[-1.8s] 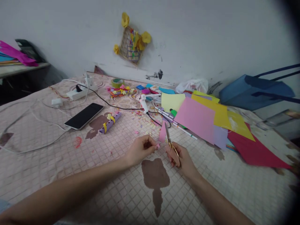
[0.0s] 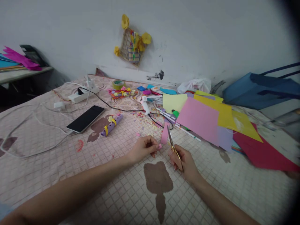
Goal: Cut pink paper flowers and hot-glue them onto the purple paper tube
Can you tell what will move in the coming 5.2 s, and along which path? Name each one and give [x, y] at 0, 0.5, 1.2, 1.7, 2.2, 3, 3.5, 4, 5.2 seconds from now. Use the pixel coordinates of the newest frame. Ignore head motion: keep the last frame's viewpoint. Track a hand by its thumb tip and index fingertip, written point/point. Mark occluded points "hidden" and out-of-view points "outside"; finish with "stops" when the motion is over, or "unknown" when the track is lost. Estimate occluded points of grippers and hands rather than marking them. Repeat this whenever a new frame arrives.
gold-handled scissors: [172, 147] [173, 146] [175, 142] [172, 144] [169, 141] [172, 141] [167, 154] [167, 153] [164, 154]
small pink paper piece: [160, 146] [160, 146] [163, 152] [162, 153] [159, 150] [160, 151] [154, 138] [157, 135] [155, 138]
left hand: [162, 147]/[157, 148] [161, 146]/[158, 144] [164, 155]/[160, 155] [163, 154]/[159, 155] [161, 151]/[159, 152] [162, 150]/[158, 152] [155, 138]/[152, 141] [158, 135]/[155, 138] [156, 138]/[154, 141]
right hand: [166, 153]/[171, 158] [166, 151]/[168, 154] [165, 151]/[168, 149] [163, 153]/[166, 150] [161, 150]/[163, 148] [164, 150]/[166, 148] [162, 159]/[167, 167] [164, 157]/[168, 166] [160, 158]/[165, 166]

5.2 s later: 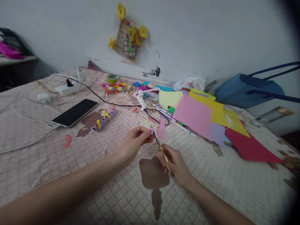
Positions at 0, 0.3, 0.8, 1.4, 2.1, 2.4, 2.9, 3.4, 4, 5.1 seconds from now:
right hand: [157, 152]/[161, 160] [157, 152]/[162, 160] [158, 153]/[163, 161] [157, 152]/[163, 161] [161, 149]/[165, 160] [163, 151]/[162, 159] [160, 154]/[165, 163] [160, 154]/[165, 162] [160, 152]/[163, 161] [158, 154]/[164, 163]

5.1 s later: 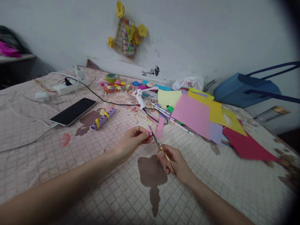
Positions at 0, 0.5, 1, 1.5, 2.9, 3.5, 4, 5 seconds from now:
gold-handled scissors: [160, 148] [161, 148] [161, 148] [162, 146] [168, 140] [168, 140] [169, 138] [169, 141]
small pink paper piece: [150, 133] [150, 132] [150, 132] [151, 134] [157, 150] [157, 148] [158, 151] [155, 144]
left hand: [152, 133]/[150, 136] [152, 133]/[149, 136] [152, 133]/[149, 136] [152, 135]/[150, 137] [159, 150]/[154, 151] [159, 150]/[154, 151] [160, 153]/[160, 150] [157, 143]/[152, 146]
right hand: [156, 152]/[162, 161] [156, 152]/[162, 161] [157, 151]/[163, 161] [159, 149]/[164, 159] [159, 151]/[161, 149] [159, 149]/[161, 148] [162, 150]/[163, 149] [162, 145]/[163, 150]

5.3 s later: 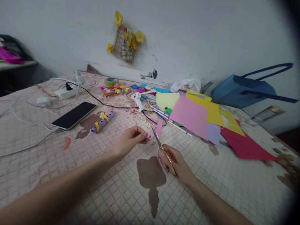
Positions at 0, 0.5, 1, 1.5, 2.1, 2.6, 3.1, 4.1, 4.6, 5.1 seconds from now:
gold-handled scissors: [161, 148] [158, 151] [158, 151] [158, 151] [158, 151] [161, 147] [162, 147] [167, 141] [161, 146] [157, 148]
small pink paper piece: [149, 135] [148, 134] [148, 134] [148, 134] [148, 134] [149, 138] [152, 143] [157, 154] [151, 140] [148, 134]
left hand: [149, 134]/[146, 136] [149, 133]/[146, 137] [148, 133]/[146, 137] [148, 134]/[146, 137] [148, 133]/[146, 136] [151, 137]/[147, 139] [154, 142]/[150, 144] [159, 155]/[155, 157] [153, 139]/[149, 143] [149, 134]/[147, 138]
right hand: [158, 151]/[163, 161] [154, 156]/[161, 164] [154, 155]/[161, 163] [155, 154]/[160, 163] [155, 154]/[162, 164] [159, 150]/[162, 161] [159, 151]/[159, 159] [159, 152]/[160, 151] [159, 149]/[159, 159] [154, 153]/[160, 164]

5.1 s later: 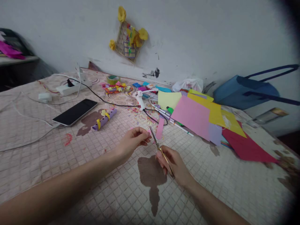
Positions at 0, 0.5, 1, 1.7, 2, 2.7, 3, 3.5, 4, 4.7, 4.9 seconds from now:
gold-handled scissors: [159, 148] [158, 148] [158, 148] [158, 149] [162, 145] [167, 141] [167, 140] [167, 143] [160, 150] stops
small pink paper piece: [150, 133] [149, 133] [149, 133] [149, 133] [152, 139] [157, 151] [157, 150] [155, 141] [149, 132] stops
left hand: [151, 133]/[148, 137] [150, 133]/[148, 137] [150, 133]/[148, 136] [151, 133]/[149, 136] [153, 138]/[150, 140] [158, 152]/[154, 153] [159, 150]/[156, 152] [156, 140]/[151, 142] [151, 132]/[148, 134] stops
right hand: [156, 152]/[162, 163] [155, 152]/[162, 163] [155, 152]/[161, 164] [155, 152]/[161, 163] [159, 147]/[162, 158] [159, 153]/[162, 150] [159, 151]/[162, 150] [163, 147]/[164, 154] [157, 153]/[163, 161] stops

